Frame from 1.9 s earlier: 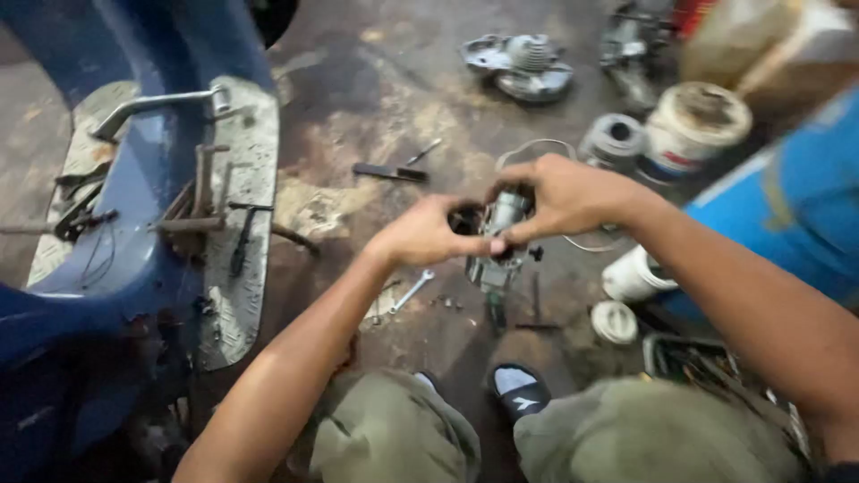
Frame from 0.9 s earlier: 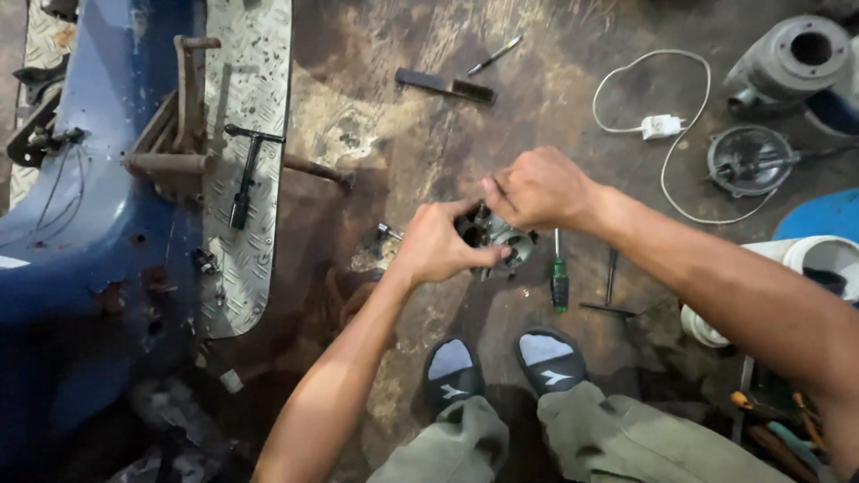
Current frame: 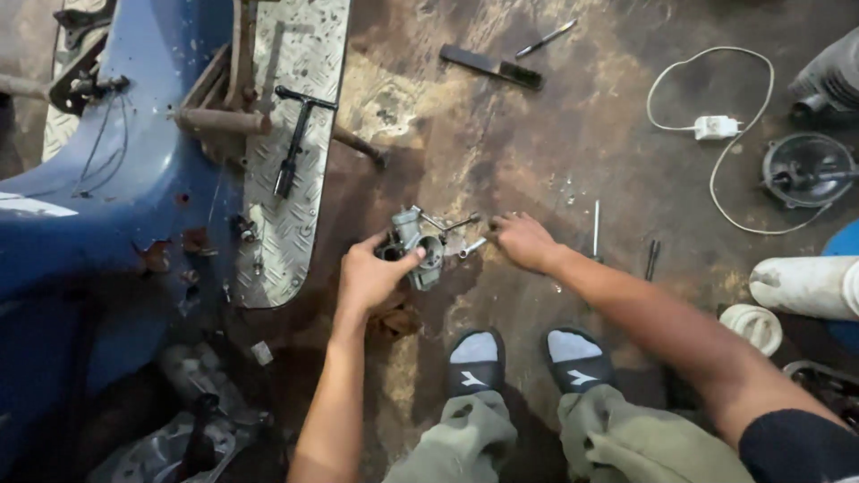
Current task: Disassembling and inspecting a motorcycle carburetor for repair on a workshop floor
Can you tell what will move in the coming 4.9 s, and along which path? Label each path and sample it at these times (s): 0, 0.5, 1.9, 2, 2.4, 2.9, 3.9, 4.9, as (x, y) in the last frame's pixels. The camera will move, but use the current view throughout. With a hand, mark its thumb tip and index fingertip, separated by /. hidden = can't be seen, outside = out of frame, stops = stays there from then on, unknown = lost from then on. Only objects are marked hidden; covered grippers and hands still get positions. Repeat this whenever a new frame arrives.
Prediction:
silver carburetor body: (419, 248) (420, 242) outside outside (776, 380) (761, 392) hidden outside
metal intake elbow with square flange: (388, 250) (386, 246) outside outside (767, 356) (756, 364) hidden hidden
dark olive rag: (707, 338) (707, 338) (707, 338) (707, 338) (707, 338) (719, 420) hidden outside
carburetor top cap with spring: (404, 216) (402, 210) hidden hidden (813, 359) hidden hidden hidden
left hand: (426, 256)/(394, 236) (417, 247)/(390, 235) outside/(849, 431) outside/(839, 416) (805, 426)/(747, 338) (777, 434)/(732, 358) outside outside
right hand: (492, 256)/(502, 244) (492, 238)/(489, 219) outside outside (790, 475)/(782, 471) (682, 439)/(699, 416) outside outside

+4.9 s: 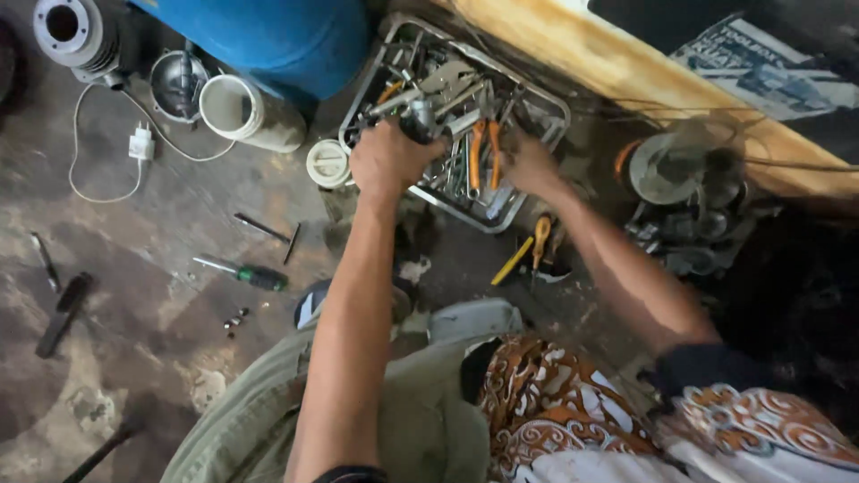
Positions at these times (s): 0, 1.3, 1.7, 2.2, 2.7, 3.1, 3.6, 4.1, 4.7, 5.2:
silver carburetor body: (420, 118) (415, 148) (404, 140) (394, 152) (313, 162) (124, 350) (164, 402) (198, 390) (207, 385) (239, 364)
metal intake elbow with square flange: hidden hidden hidden hidden hidden (64, 427) (141, 437) (173, 426) (182, 420) hidden
brown rag: (319, 444) (319, 444) (319, 444) (319, 444) (319, 444) (319, 444) (319, 444) (319, 444) (319, 444) (291, 455)
yellow utility knife: (511, 262) (520, 267) (537, 130) (529, 143) (529, 143) hidden hidden hidden hidden hidden
yellow and black handled tool: (540, 241) (545, 260) (532, 166) hidden hidden hidden hidden hidden hidden hidden
left hand: (446, 147)/(401, 139) (438, 178)/(392, 168) (426, 166)/(382, 160) (422, 172)/(373, 166) (325, 219)/(260, 199) (125, 385)/(97, 362) (178, 413)/(155, 401) (207, 407)/(195, 403) (215, 408)/(203, 391) (271, 442)/(263, 449)
right hand: (501, 166)/(507, 156) (545, 272)/(533, 237) (507, 176)/(517, 175) (501, 160)/(524, 154) (350, 154)/(354, 136) (153, 337)/(119, 305) (101, 420)/(143, 365) (160, 395)/(181, 358) (182, 388)/(191, 362) (196, 369)/(206, 339)

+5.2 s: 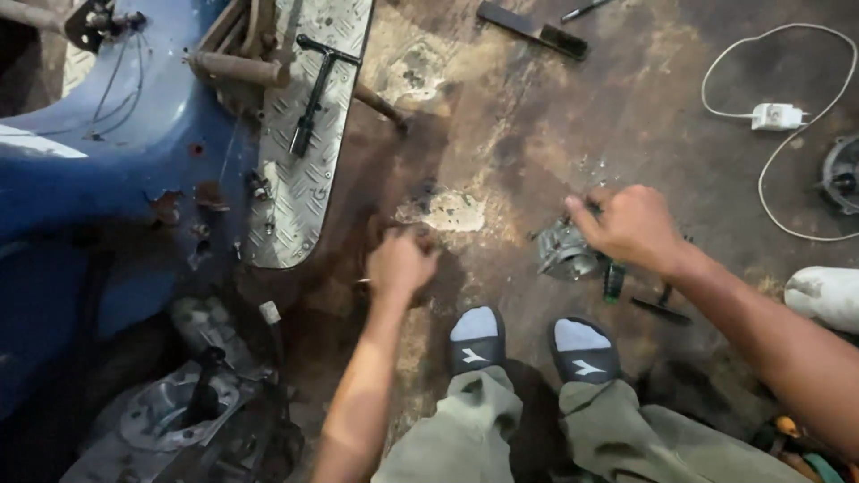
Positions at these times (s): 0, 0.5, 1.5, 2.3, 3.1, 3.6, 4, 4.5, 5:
silver carburetor body: (566, 250) (611, 216) (589, 206) (571, 234) (581, 247) (580, 253) (592, 257) (593, 264) (579, 257)
metal intake elbow with square flange: hidden hidden (508, 186) (501, 214) stops
brown rag: (389, 248) (516, 210) (524, 181) (511, 193) stops
left hand: (439, 256)/(419, 235) (493, 230)/(486, 220) (524, 192)/(500, 163) (601, 264)/(561, 199) (590, 250)/(571, 228) (600, 282)/(570, 226) (610, 283)/(585, 221) (629, 292)/(585, 222) (597, 286)/(562, 220)
right hand: (575, 206)/(600, 210) (646, 162)/(665, 184) (619, 162)/(637, 189) (604, 183)/(605, 205) (616, 203)/(621, 227) (623, 209)/(626, 235) (615, 191)/(628, 239) (627, 215)/(631, 246) (632, 225)/(633, 242)

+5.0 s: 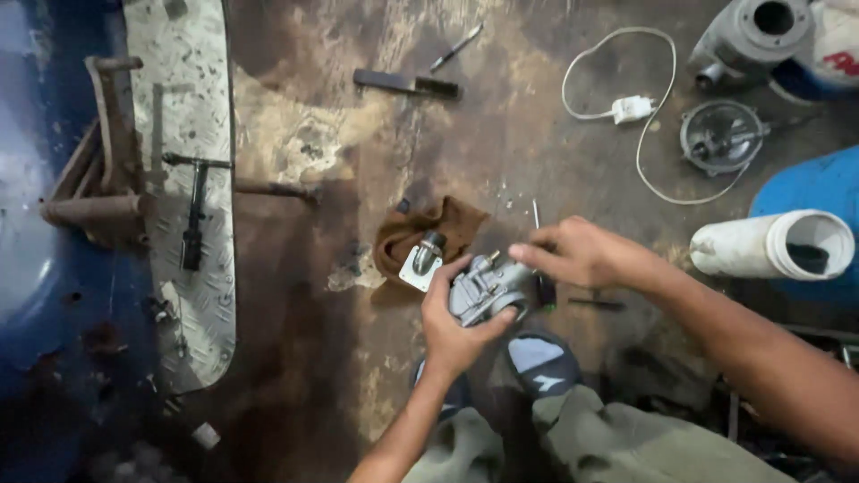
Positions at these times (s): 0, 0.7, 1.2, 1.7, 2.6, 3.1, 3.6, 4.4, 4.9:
silver carburetor body: (491, 290) (479, 274) (472, 273) (462, 261) (405, 156) (430, 165) (439, 216) (691, 350) outside
thin pen-like metal tool: (456, 48) (456, 48) (456, 48) (456, 48) (447, 36) (513, 69) (518, 182) outside outside
carburetor top cap with spring: hidden (518, 247) (512, 251) (498, 233) (418, 123) (443, 123) (456, 177) (770, 364) outside
left hand: (514, 313)/(469, 257) (501, 301)/(467, 247) (487, 295)/(462, 249) (474, 276)/(447, 239) (398, 160)/(390, 152) (423, 161)/(412, 163) (430, 224)/(420, 217) (722, 393)/(664, 303) outside/(839, 279)
right hand: (526, 250)/(536, 263) (516, 264)/(524, 253) (514, 271)/(496, 240) (501, 230)/(497, 209) (461, 48)/(456, 45) (529, 52)/(513, 89) (523, 154)/(507, 176) (739, 393)/(761, 372) outside

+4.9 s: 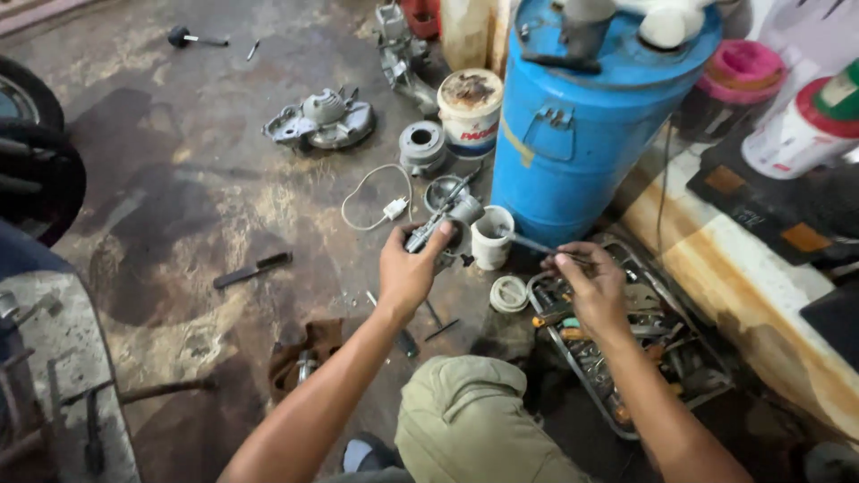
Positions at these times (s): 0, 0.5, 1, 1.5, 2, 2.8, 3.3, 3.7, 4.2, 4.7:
silver carburetor body: (442, 231) (467, 136) (485, 140) (478, 169) (316, 317) (289, 375) (293, 372) (301, 371) stops
thin pen-like metal tool: (537, 246) (650, 89) (625, 73) hidden hidden hidden hidden hidden hidden hidden
carburetor top cap with spring: (470, 208) (483, 152) (499, 87) hidden hidden (307, 331) (315, 328) (322, 325) (321, 321) (334, 324)
left hand: (452, 227)/(427, 228) (447, 140)/(464, 134) (467, 140)/(480, 140) (463, 173)/(464, 174) (349, 335)/(293, 301) (297, 382)/(280, 362) (300, 380)/(281, 359) (312, 378)/(288, 358) (310, 377)/(288, 358) (320, 378)/(284, 357)
right hand: (560, 256)/(564, 248) (637, 113)/(646, 104) (619, 103)/(637, 83) (536, 203)/(531, 194) (323, 263)/(356, 267) (317, 341)/(295, 330) (314, 333)/(312, 331) (317, 333)/(324, 327) (326, 335)/(309, 325) (319, 316)/(335, 326)

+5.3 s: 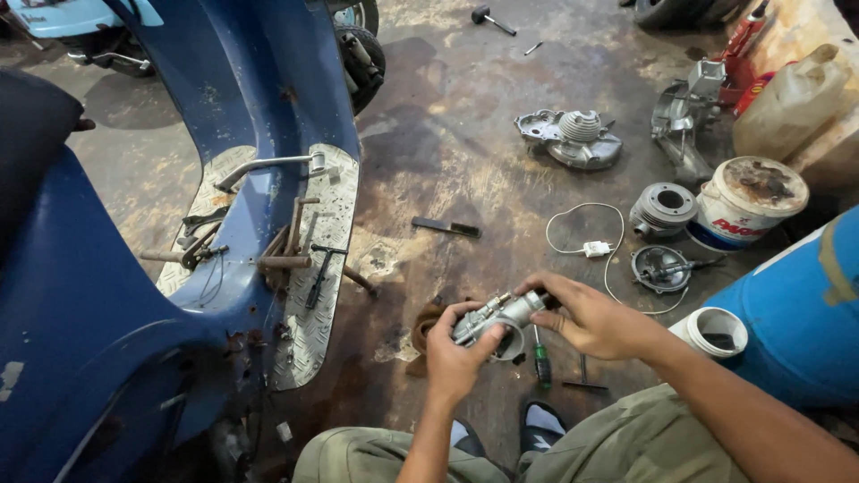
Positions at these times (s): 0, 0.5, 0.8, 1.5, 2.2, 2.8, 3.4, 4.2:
silver carburetor body: (494, 323) (485, 317) (487, 315) (492, 322) (500, 319) (499, 320) (542, 301) (752, 291)
carburetor top cap with spring: (540, 298) (559, 277) (601, 242) (561, 314) (575, 298) (579, 291) (710, 280) outside
throttle slide with needle: hidden hidden hidden hidden hidden (534, 289) (655, 261) outside
left hand: (496, 333)/(479, 308) (482, 330)/(471, 300) (482, 325)/(475, 300) (489, 323)/(487, 305) (492, 324)/(488, 301) (489, 324)/(488, 305) (517, 294)/(530, 287) (729, 271)/(748, 285)
right hand: (536, 311)/(524, 292) (547, 281)/(536, 262) (596, 238)/(588, 222) (528, 321)/(543, 337) (545, 312)/(538, 309) (546, 301)/(543, 303) (681, 270)/(665, 235) outside

